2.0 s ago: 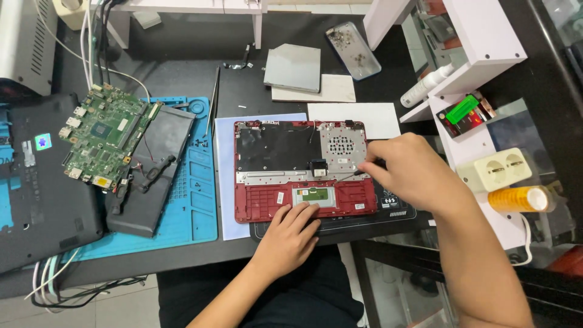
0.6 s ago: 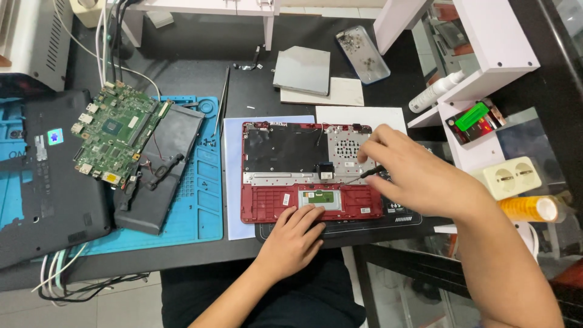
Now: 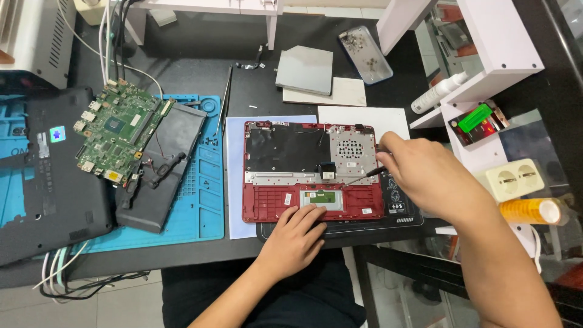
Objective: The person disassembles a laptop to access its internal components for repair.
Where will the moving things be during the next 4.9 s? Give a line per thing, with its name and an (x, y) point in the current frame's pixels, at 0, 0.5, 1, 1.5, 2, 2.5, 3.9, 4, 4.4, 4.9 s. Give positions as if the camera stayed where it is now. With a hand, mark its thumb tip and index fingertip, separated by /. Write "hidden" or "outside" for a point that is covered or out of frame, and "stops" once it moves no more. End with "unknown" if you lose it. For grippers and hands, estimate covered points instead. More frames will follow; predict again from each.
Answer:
black screwdriver: (373, 172) (373, 174) (370, 172) (372, 172) (371, 171) (371, 169) (379, 170) (394, 169) (427, 173) (377, 175)
left hand: (321, 244)/(323, 226) (320, 244)/(323, 225) (323, 243)/(326, 224) (332, 206)/(327, 200) (331, 205)/(332, 189) (334, 203)/(332, 190) (330, 193)/(330, 191) (330, 193)/(331, 191) (280, 191)/(278, 189) (210, 187)/(209, 184)
right hand: (381, 158)/(391, 152) (383, 172)/(380, 155) (370, 187)/(371, 167) (377, 158)/(393, 150) (377, 171)/(377, 157) (369, 180)/(374, 157) (392, 171)/(388, 145) (411, 164)/(414, 139) (466, 168)/(474, 171) (387, 203)/(392, 191)

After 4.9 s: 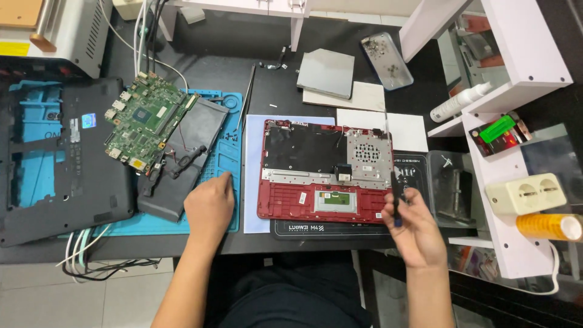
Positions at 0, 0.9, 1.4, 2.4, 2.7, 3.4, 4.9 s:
black screwdriver: (394, 178) (414, 201) (417, 205) (418, 204) (418, 204) (418, 203) (415, 198)
silver touchpad module with green board: (334, 200) (334, 200) (334, 200) (343, 197) (344, 197) (345, 195) (348, 188)
left hand: (228, 179)/(228, 176) (269, 214)/(258, 195) (308, 237)/(312, 216) (339, 232)/(338, 202) (342, 222)/(329, 185) (340, 213)/(333, 187) (339, 222)/(336, 187)
right hand: (403, 206)/(408, 195) (395, 217)/(399, 209) (406, 211)/(409, 214) (410, 209)/(407, 209) (409, 209)/(405, 208) (411, 208)/(407, 208) (389, 209)/(391, 201)

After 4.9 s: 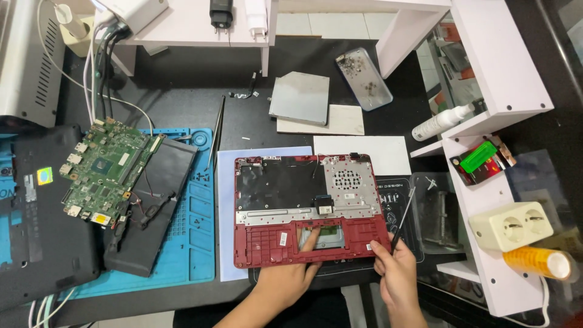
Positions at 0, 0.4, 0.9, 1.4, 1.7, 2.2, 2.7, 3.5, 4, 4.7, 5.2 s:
red laptop top case: (308, 210) (307, 212) (306, 199) (305, 198) (307, 198) (307, 197) (308, 198) (306, 199) (306, 200) (307, 194) (306, 193)
black screwdriver: (400, 229) (400, 230) (397, 222) (402, 211) (402, 213) (401, 212) (401, 213) (383, 214) (373, 166) stops
silver touchpad module with green board: (323, 237) (322, 239) (320, 230) (322, 227) (324, 228) (325, 225) (331, 239) (271, 251) (267, 191) (265, 178) (267, 180)
left hand: (321, 264)/(315, 227) (319, 268)/(314, 230) (319, 266)/(311, 221) (305, 247)/(310, 220) (313, 250)/(316, 220) (313, 241)/(319, 214) (322, 274)/(326, 239) (264, 276)/(258, 246) (261, 211)/(257, 183) (262, 197)/(254, 171) (262, 200)/(256, 176)
right hand: (374, 242)/(376, 231) (374, 244)/(377, 233) (371, 235)/(374, 225) (381, 227)/(379, 223) (383, 225)/(379, 221) (386, 222)/(379, 217) (386, 224)/(381, 220) (375, 223)/(388, 216) (370, 174)/(373, 169) stops

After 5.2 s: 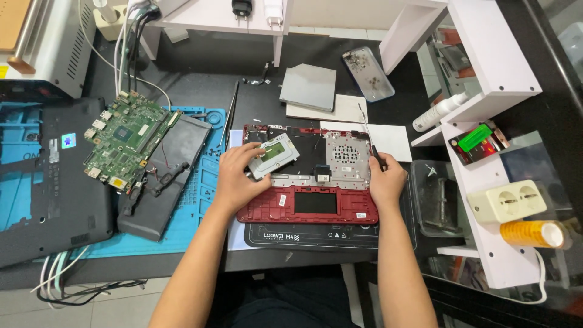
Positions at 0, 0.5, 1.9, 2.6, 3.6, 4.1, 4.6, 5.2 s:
black screwdriver: (374, 149) (376, 151) (376, 151) (375, 151) (376, 151) (378, 154) (385, 168) (383, 170)
silver touchpad module with green board: (272, 156) (191, 171) (140, 156) (159, 135) (169, 141) stops
left hand: (266, 176)/(262, 152) (201, 190)/(183, 177) (124, 167)/(116, 160) (145, 142)/(142, 142) (211, 160)/(191, 140) (264, 186)/(256, 164) (260, 189)/(255, 168) (249, 165)/(243, 149)
right hand: (372, 159)/(376, 156) (375, 158)/(379, 155) (373, 159)/(377, 154) (373, 159)/(378, 156) (374, 158)/(378, 154) (366, 165)/(373, 159) (363, 178)/(373, 171) (362, 180)/(370, 175)

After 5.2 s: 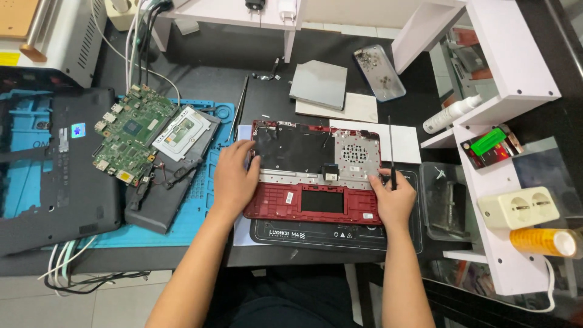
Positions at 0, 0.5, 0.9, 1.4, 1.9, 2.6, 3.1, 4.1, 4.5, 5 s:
black screwdriver: (393, 169) (391, 169) (390, 168) (391, 170) (396, 187) (392, 195) (387, 202) (381, 209) (385, 198) (368, 168)
left hand: (259, 159)/(254, 142) (256, 130)/(258, 120) (252, 131)/(254, 123) (254, 142)/(255, 124) (251, 191)/(239, 170) (275, 213)/(266, 189) (341, 237)/(348, 208) (344, 238)/(351, 208) (360, 229)/(360, 191) (360, 229)/(360, 190)
right hand: (371, 178)/(380, 174) (370, 179)/(378, 173) (373, 177)/(378, 174) (373, 178)/(379, 176) (391, 194)/(395, 195) (396, 202)/(399, 198) (392, 208)/(385, 206) (388, 220)/(380, 221) (381, 205)/(389, 198) (369, 174)/(372, 172)

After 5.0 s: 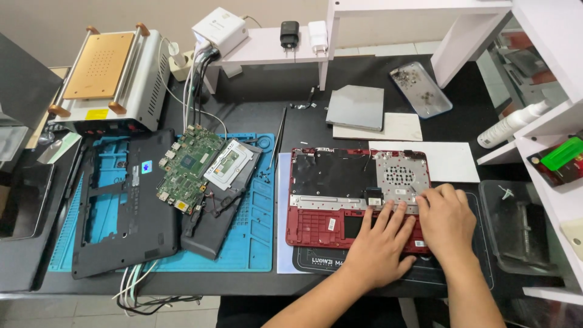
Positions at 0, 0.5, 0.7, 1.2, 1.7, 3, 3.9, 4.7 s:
black screwdriver: (417, 192) (422, 187) (428, 177) (443, 155) (443, 166) (451, 187) (453, 195) (453, 195)
left hand: (414, 261)/(410, 216) (413, 261)/(410, 217) (414, 264)/(410, 220) (415, 260)/(412, 216) (411, 261)/(408, 219) (373, 256)/(372, 244) (360, 255)/(367, 236) (380, 291)/(364, 239)
right hand: (419, 198)/(422, 197) (424, 197)/(429, 194) (430, 183)/(435, 188) (449, 159)/(452, 163) (436, 164)/(444, 159) (425, 201)/(440, 192) (371, 265)/(374, 234) (378, 243)/(362, 222)

